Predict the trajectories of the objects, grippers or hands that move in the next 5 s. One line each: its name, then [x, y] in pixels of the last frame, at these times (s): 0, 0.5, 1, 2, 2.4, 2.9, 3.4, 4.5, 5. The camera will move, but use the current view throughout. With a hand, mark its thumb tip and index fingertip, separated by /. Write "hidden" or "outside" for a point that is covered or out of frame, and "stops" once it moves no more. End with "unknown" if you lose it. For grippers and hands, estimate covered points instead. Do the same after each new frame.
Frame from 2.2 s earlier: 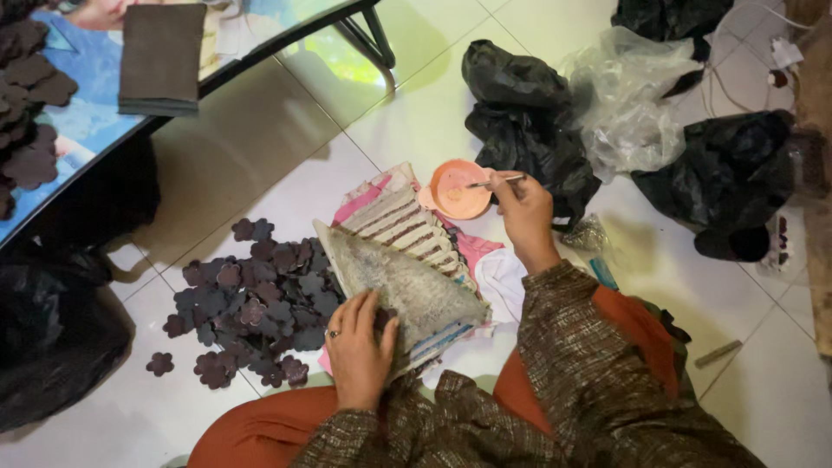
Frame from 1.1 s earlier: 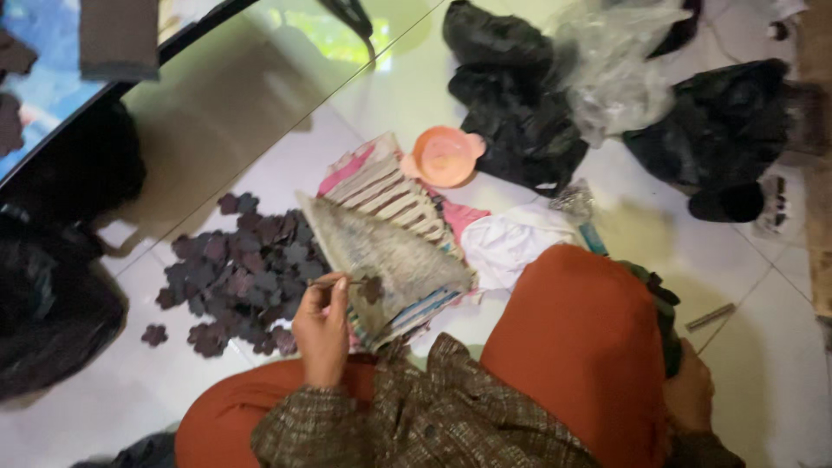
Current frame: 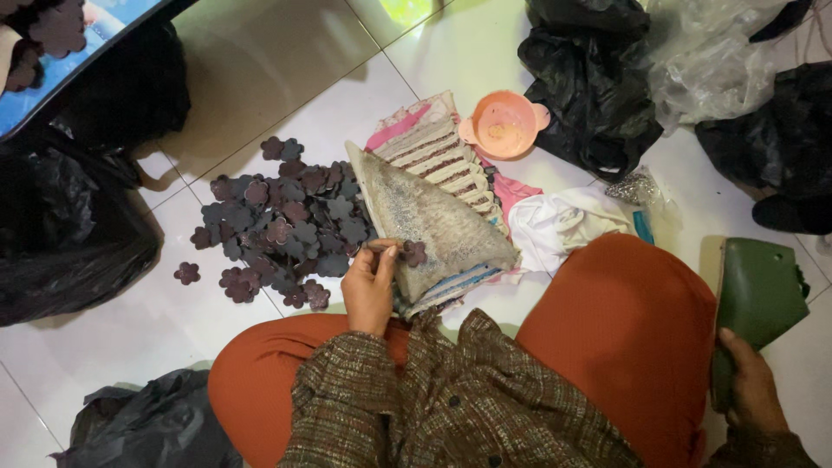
thin metal hole punch: [380, 250] [412, 248] hidden hidden hidden hidden [405, 234] [378, 240] [299, 240]
green plastic shoe last: [754, 302] [789, 280] [504, 271] [506, 215] [479, 230] [478, 244] [470, 203] [486, 217] [486, 217]
dark brown leather flower cutout: [413, 254] [413, 254] [413, 254] [413, 254] [413, 254] [413, 254] [413, 254] [449, 249] [544, 179]
left hand: [392, 250]/[394, 247] [412, 251]/[409, 248] [413, 259]/[419, 242] [423, 253]/[421, 242] [428, 249]/[424, 240] [427, 250]/[426, 243] [413, 241]/[410, 233] [382, 241]/[383, 233] [307, 240]/[301, 222]
right hand: [725, 329]/[705, 334] [749, 320]/[746, 311] [527, 344]/[549, 269] [497, 285]/[524, 228] [493, 294]/[524, 226] [487, 302]/[516, 231] [471, 250]/[511, 190] [456, 251]/[455, 252] [568, 160]/[570, 156]

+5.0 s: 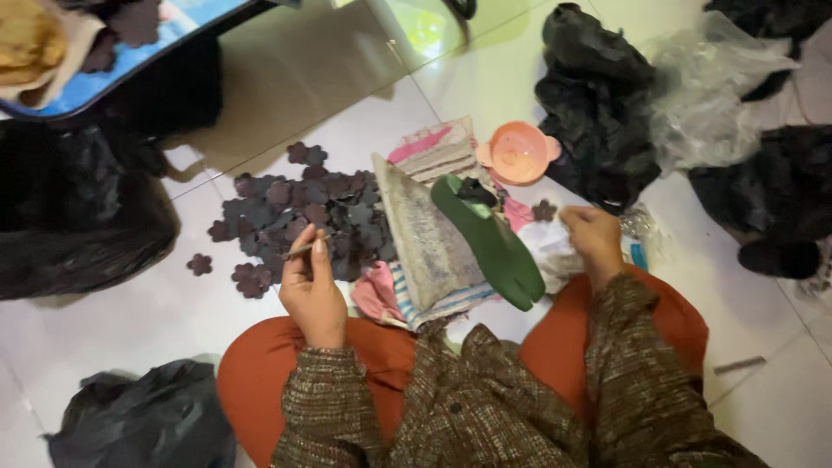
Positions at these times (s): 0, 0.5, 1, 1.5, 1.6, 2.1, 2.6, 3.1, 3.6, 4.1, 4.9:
thin metal hole punch: [309, 246] [311, 247] [322, 241] [327, 241] [327, 242] [396, 257] [396, 251] [397, 251] [374, 249] [383, 249] [404, 254]
small pink two-handled bowl: [519, 153] [519, 153] [519, 153] [519, 153] [519, 153] [514, 150] [650, 192] [705, 308] stops
dark brown leather flower cutout: hidden hidden hidden [408, 253] [436, 262] [432, 264] [432, 264] [432, 264] [431, 260] [436, 253] [433, 266]
left hand: [318, 246]/[313, 229] [316, 244]/[313, 232] [323, 239]/[321, 228] [331, 239]/[328, 229] [332, 240]/[329, 230] [404, 264]/[407, 253] [401, 257]/[403, 248] [406, 257]/[409, 249] [378, 252]/[381, 242] [386, 249]/[388, 240] [413, 259]/[413, 251]
right hand: [566, 195]/[568, 192] [366, 251]/[367, 237] [372, 244]/[366, 238] [419, 248]/[421, 239] [444, 255]/[445, 241] [529, 152]/[519, 170] [680, 209]/[669, 223] [722, 312]/[730, 344] [431, 272]/[428, 243] [446, 255]/[443, 244] [455, 262]/[452, 250]

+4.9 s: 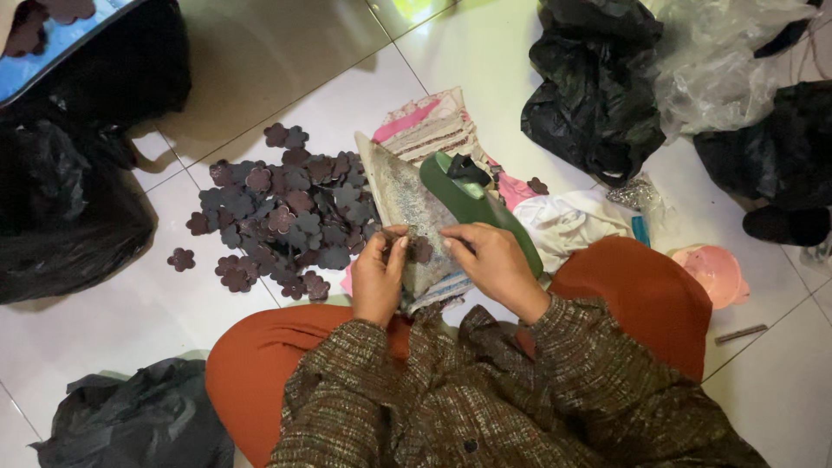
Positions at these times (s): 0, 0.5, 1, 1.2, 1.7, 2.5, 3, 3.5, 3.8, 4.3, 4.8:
thin metal hole punch: [394, 235] [396, 236] hidden hidden hidden hidden hidden [406, 243] [417, 256] [339, 241] [310, 247]
green plastic shoe last: [478, 208] [478, 208] [473, 213] [467, 208] [590, 211] [674, 270] [489, 225] [453, 208] [461, 217] stops
dark brown leather flower cutout: [420, 250] [420, 250] [420, 250] [420, 250] [420, 250] [420, 250] [420, 250] [420, 250] [437, 251] [471, 233] [538, 184]
left hand: [404, 240]/[403, 232] [407, 243]/[407, 234] [418, 252]/[419, 244] [420, 255]/[424, 241] [422, 255]/[424, 240] [421, 254]/[423, 238] [421, 253]/[424, 245] [414, 249]/[412, 236] [425, 258]/[421, 248] [343, 240]/[341, 233] [314, 245]/[311, 238]
right hand: [447, 243]/[444, 229] [446, 243]/[444, 231] [480, 236]/[507, 213] [466, 267]/[510, 193] [517, 316]/[543, 249] [518, 350]/[533, 296] [477, 298]/[516, 225] [460, 247]/[484, 206] [447, 252]/[450, 250] [490, 233]/[487, 235] [534, 174]/[544, 177]

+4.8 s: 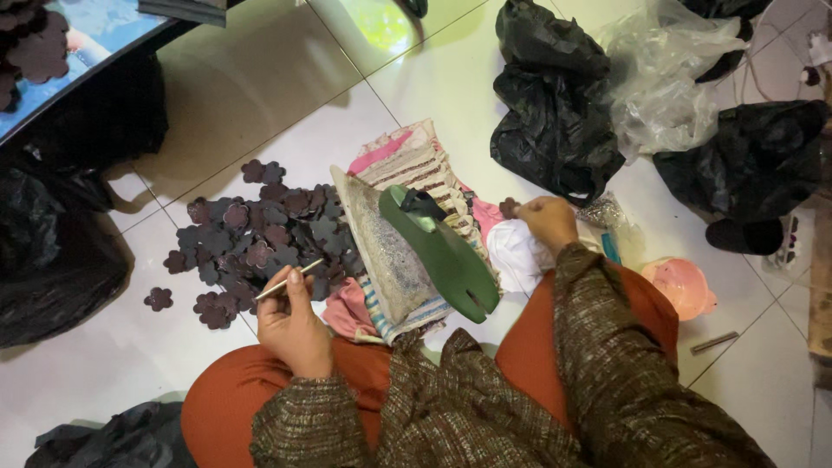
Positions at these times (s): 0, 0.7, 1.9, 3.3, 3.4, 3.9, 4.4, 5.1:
thin metal hole punch: [289, 279] [307, 263] [356, 257] [388, 271] [389, 271] hidden hidden hidden
green plastic shoe last: [439, 252] [439, 252] [439, 252] [430, 249] [431, 250] [423, 240] [478, 254] [451, 299]
dark brown leather flower cutout: [508, 209] [498, 179] [486, 182] stops
dark brown leather flower cutout: [510, 208] [499, 178] [486, 180] stops
left hand: [292, 278]/[290, 270] [312, 262]/[309, 254] [363, 256]/[363, 251] [391, 277]/[391, 270] [393, 277]/[395, 271] [397, 292]/[405, 276] [402, 283]/[410, 268] [402, 284]/[404, 272]
right hand: [506, 198]/[516, 200] [495, 171]/[508, 156] [413, 292]/[404, 280] [465, 254]/[468, 235] [465, 254]/[467, 236] [435, 304]/[467, 225] [482, 339]/[508, 266] [480, 376]/[480, 304]

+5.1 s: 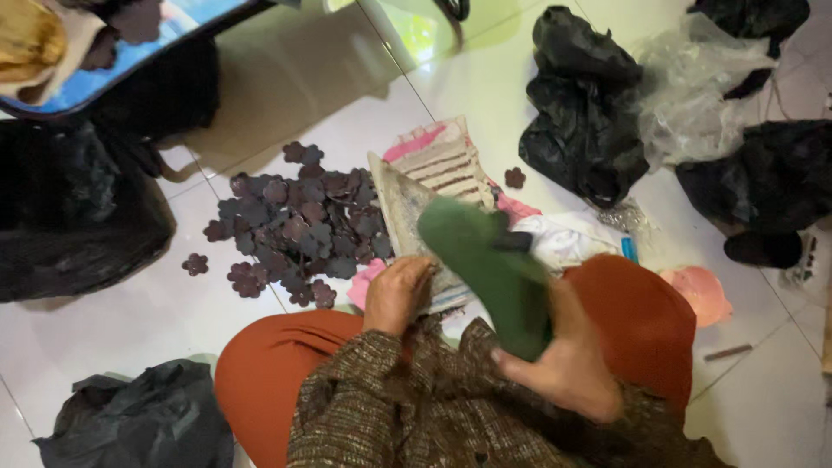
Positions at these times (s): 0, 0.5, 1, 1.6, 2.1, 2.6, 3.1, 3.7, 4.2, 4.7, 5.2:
thin metal hole punch: hidden hidden hidden [411, 256] [420, 272] [384, 256] [371, 253] [303, 256] [345, 246] [407, 259] [401, 256]
green plastic shoe last: [491, 270] [476, 284] [567, 319] [456, 222] [464, 227] [464, 227] [464, 227] [464, 227] [464, 227] [464, 227] [463, 238]
dark brown leather flower cutout: [432, 266] [432, 266] [432, 266] [432, 266] [444, 269] [456, 264] [515, 177] stops
dark brown leather flower cutout: hidden hidden hidden hidden hidden hidden hidden hidden [412, 256] [428, 266] [431, 268]
left hand: [425, 273]/[429, 262] [423, 277]/[430, 261] [430, 273]/[428, 263] [418, 264]/[420, 255] [429, 278]/[430, 267] [390, 258]/[389, 253] [379, 253]/[376, 242] [306, 251]/[302, 242] [352, 244]/[347, 232] [414, 266]/[415, 259] [412, 263]/[415, 256]
right hand: [502, 360]/[504, 293] [497, 353]/[518, 278] [498, 352]/[526, 283] [460, 280]/[496, 215] [451, 274]/[453, 272] [466, 270]/[464, 269] [517, 173]/[518, 180] [387, 260]/[388, 256] [422, 261]/[418, 247] [447, 268]/[445, 251] [497, 260]/[501, 244]

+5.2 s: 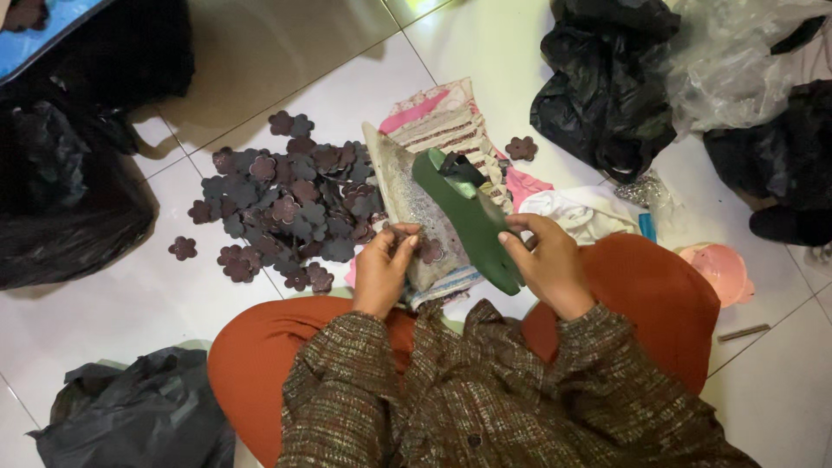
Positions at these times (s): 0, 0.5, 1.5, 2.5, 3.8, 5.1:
thin metal hole punch: [402, 233] [401, 235] hidden hidden [426, 241] [337, 232]
green plastic shoe last: [468, 217] [467, 218] [500, 215] [622, 316] [454, 210] [467, 231]
dark brown leather flower cutout: [430, 251] [430, 251] [430, 251] [430, 251] [430, 251] [523, 146]
left hand: [414, 240]/[417, 232] [414, 241]/[417, 231] [426, 257]/[439, 234] [429, 255]/[436, 236] [424, 247]/[427, 236] [341, 229]/[342, 217]
right hand: [504, 237]/[509, 220] [501, 239]/[506, 220] [515, 307]/[545, 235] [530, 323]/[565, 261] [463, 258]/[498, 196] [529, 144]/[527, 147]

